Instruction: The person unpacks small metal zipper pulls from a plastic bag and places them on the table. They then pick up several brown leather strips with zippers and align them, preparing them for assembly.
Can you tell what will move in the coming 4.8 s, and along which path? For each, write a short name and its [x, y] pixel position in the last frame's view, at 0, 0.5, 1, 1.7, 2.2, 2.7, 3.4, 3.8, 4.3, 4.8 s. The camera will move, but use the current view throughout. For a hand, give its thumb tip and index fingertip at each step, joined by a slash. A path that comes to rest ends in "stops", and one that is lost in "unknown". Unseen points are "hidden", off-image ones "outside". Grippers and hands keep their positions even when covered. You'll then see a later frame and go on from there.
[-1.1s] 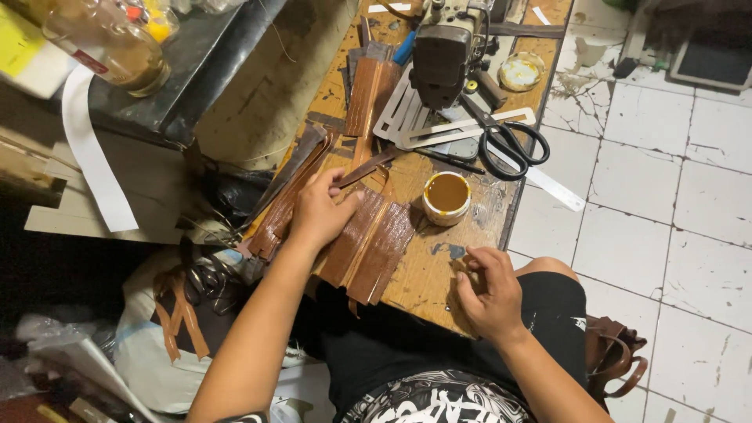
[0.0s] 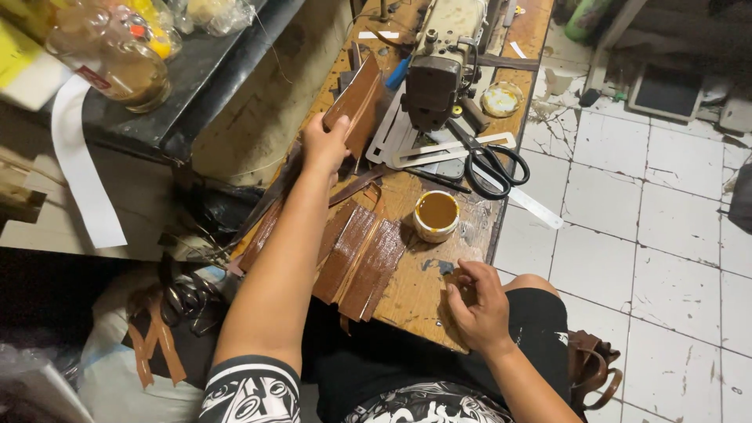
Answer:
brown leather panel with zipper: [357, 103] [279, 231] [318, 289] [318, 295] [257, 303] [284, 298] [315, 299] [336, 302] [375, 310] [386, 323]
left hand: [342, 117]/[342, 117] [304, 262]/[291, 230] [322, 328]/[324, 314] [327, 329]/[326, 302] [269, 318]/[289, 298] [298, 308]/[318, 304] [305, 318]/[344, 305] [338, 325]/[360, 299] [390, 345]/[380, 324] [392, 356]/[391, 326]
right hand: [453, 284]/[460, 262] [450, 287]/[464, 260] [436, 251]/[447, 199] [436, 248]/[444, 214] [435, 248]/[446, 222] [437, 255]/[448, 225] [440, 258]/[451, 226] [441, 280]/[471, 223] [430, 307]/[478, 232] [421, 318]/[459, 242]

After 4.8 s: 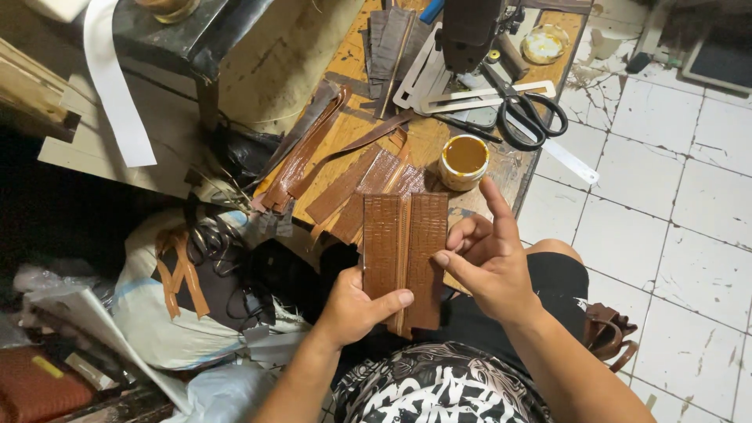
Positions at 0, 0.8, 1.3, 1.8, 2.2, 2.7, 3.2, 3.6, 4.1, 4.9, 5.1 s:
brown leather panel with zipper: [404, 260] [410, 279] [390, 272] [392, 272] [391, 270] [389, 264] [387, 254] [385, 245] [383, 235] [379, 229] [385, 241]
left hand: [409, 292]/[409, 266] [412, 304]/[415, 284] [387, 300]/[391, 277] [385, 303]/[393, 280] [383, 302]/[392, 277] [392, 296]/[392, 272] [391, 286]/[392, 262] [385, 274]/[391, 247] [385, 261]/[389, 236] [382, 252]/[386, 230] [390, 270]/[393, 244]
right hand: [441, 256]/[487, 180] [455, 231]/[499, 181] [458, 256]/[466, 209] [455, 254]/[452, 216] [452, 262]/[447, 231] [443, 277]/[434, 257] [436, 290]/[423, 277] [440, 289]/[416, 282] [433, 302]/[409, 291] [425, 306]/[407, 301] [437, 280]/[419, 272]

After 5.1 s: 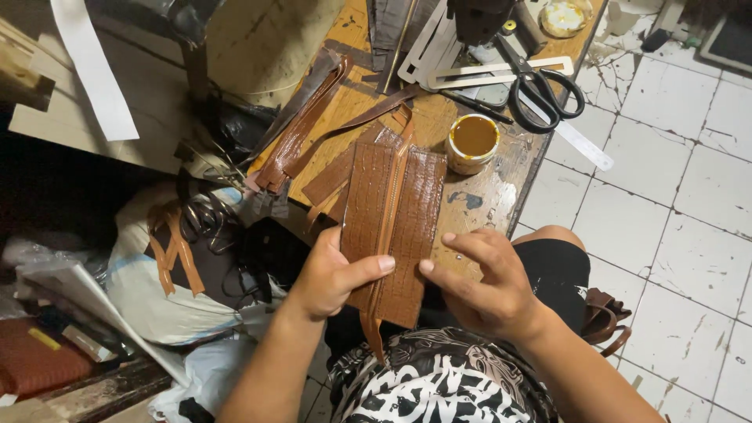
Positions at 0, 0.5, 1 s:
brown leather panel with zipper: [390, 231] [400, 262] [346, 204]
left hand: [395, 262]/[399, 235] [404, 290]/[403, 263] [354, 247]/[365, 252]
right hand: [445, 275]/[426, 266] [469, 207]/[480, 167] [435, 251]/[460, 176]

